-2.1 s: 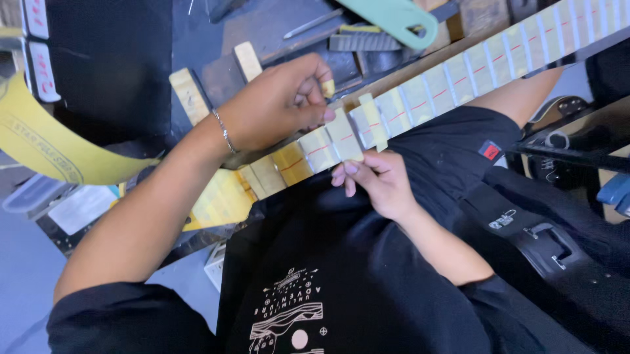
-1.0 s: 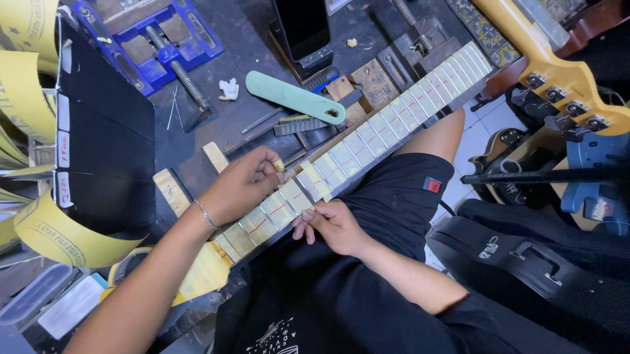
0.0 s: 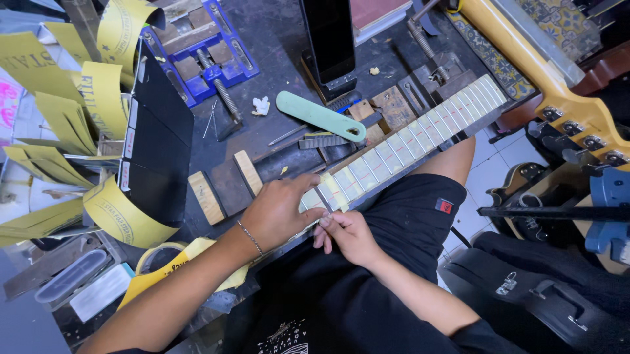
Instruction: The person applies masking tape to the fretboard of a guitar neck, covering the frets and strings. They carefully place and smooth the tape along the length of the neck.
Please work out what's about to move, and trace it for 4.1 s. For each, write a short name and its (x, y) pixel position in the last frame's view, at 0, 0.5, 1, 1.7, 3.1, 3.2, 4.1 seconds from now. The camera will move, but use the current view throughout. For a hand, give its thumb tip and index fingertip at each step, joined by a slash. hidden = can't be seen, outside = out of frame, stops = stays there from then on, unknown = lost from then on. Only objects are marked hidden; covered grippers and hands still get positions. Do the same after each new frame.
short strip of masking tape: (335, 192) (335, 192) (335, 192) (335, 192) (321, 204) stops
left hand: (323, 210)/(319, 181) (326, 221)/(314, 162) (322, 223)/(317, 162) (323, 227)/(317, 165) (315, 184)/(306, 168) stops
right hand: (320, 220)/(312, 235) (322, 232)/(327, 248) (337, 229)/(340, 248) (356, 217)/(345, 224) (330, 219)/(325, 230) stops

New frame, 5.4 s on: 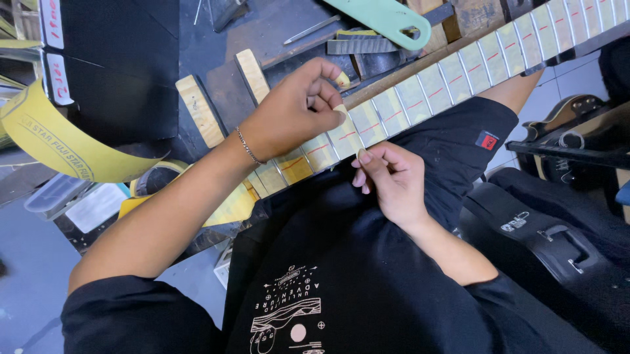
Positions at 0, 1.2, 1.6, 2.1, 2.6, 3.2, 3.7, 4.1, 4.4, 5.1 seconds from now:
left hand: (342, 117)/(341, 85) (348, 127)/(351, 82) (357, 140)/(359, 83) (362, 147)/(366, 78) (365, 153)/(369, 82) (344, 119)/(373, 84) (337, 111)/(360, 78) (338, 111)/(359, 74) (344, 120)/(359, 71) (362, 148)/(370, 72)

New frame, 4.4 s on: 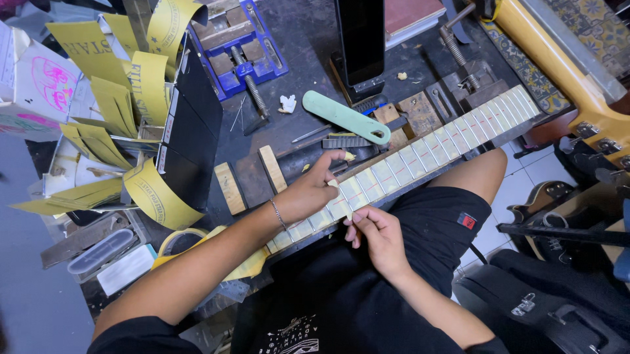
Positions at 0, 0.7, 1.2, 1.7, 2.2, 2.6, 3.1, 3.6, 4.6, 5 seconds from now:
left hand: (336, 193)/(345, 160) (350, 212)/(352, 160) (328, 185)/(352, 169) (330, 187)/(350, 161) (331, 193)/(344, 157) (342, 206)/(347, 162) (347, 213)/(346, 163) (337, 194)/(348, 163) (347, 208)/(346, 165) (338, 202)/(349, 169)
right hand: (356, 215)/(344, 224) (355, 216)/(346, 225) (357, 216)/(347, 224) (356, 217)/(346, 225) (355, 217)/(345, 225) (355, 215)/(346, 226) (360, 216)/(353, 230) (377, 212)/(367, 223) stops

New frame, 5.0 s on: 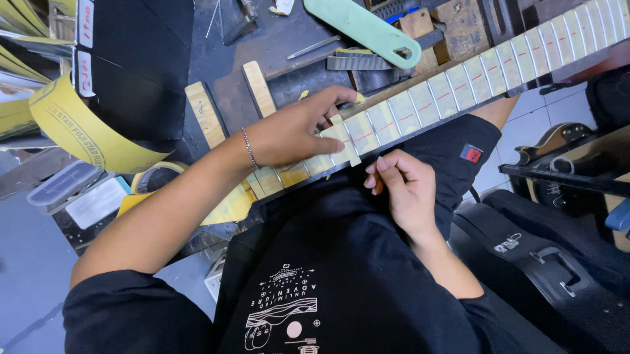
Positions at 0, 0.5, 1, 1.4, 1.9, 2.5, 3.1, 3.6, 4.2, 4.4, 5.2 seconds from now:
left hand: (339, 144)/(357, 101) (331, 141)/(356, 101) (326, 137)/(356, 96) (326, 138)/(357, 95) (328, 139)/(357, 92) (338, 136)/(351, 97) (350, 151)/(366, 96) (328, 112)/(350, 101) (288, 143)/(302, 132) (272, 150)/(291, 144) (269, 152)/(291, 129)
right hand: (381, 159)/(368, 172) (378, 159)/(366, 174) (376, 159)/(365, 175) (376, 161)/(364, 174) (375, 160)/(364, 174) (377, 161)/(365, 175) (371, 162)/(360, 175) (371, 162)/(360, 176) (372, 168)/(363, 179) (360, 173)/(353, 185) (338, 187)/(337, 198)

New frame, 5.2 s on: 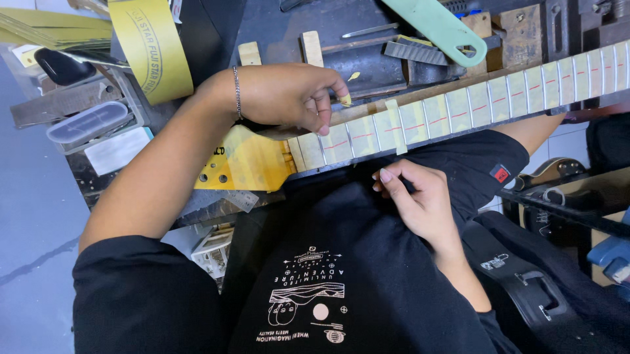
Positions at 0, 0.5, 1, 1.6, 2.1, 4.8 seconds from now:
left hand: (321, 125)/(344, 106) (321, 121)/(345, 109) (318, 141)/(339, 118) (319, 140)/(337, 121) (355, 118)/(358, 100) (398, 143)/(391, 103)
right hand: (382, 172)/(377, 184) (383, 172)/(377, 185) (382, 172)/(377, 185) (380, 172)/(375, 184) (409, 168)/(405, 174) outside

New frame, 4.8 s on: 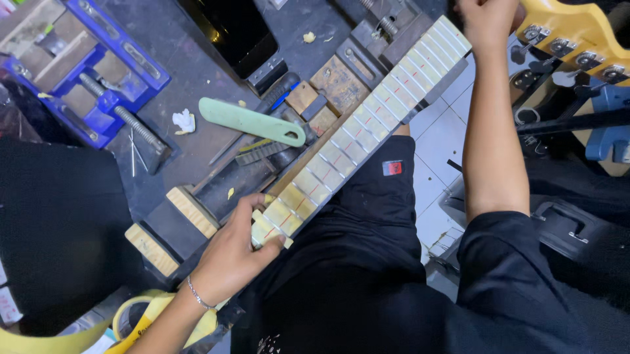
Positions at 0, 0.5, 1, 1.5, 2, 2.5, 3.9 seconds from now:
left hand: (282, 240)/(265, 205) (275, 225)/(267, 202) (257, 224)/(255, 207) (256, 219)/(254, 205) (253, 221)/(254, 204) (255, 218)/(261, 202) (260, 219)/(263, 198)
right hand: outside outside (423, 14)/outside (420, 5)/outside (415, 5)/outside (410, 0)/(408, 2) (420, 16)/(414, 16)

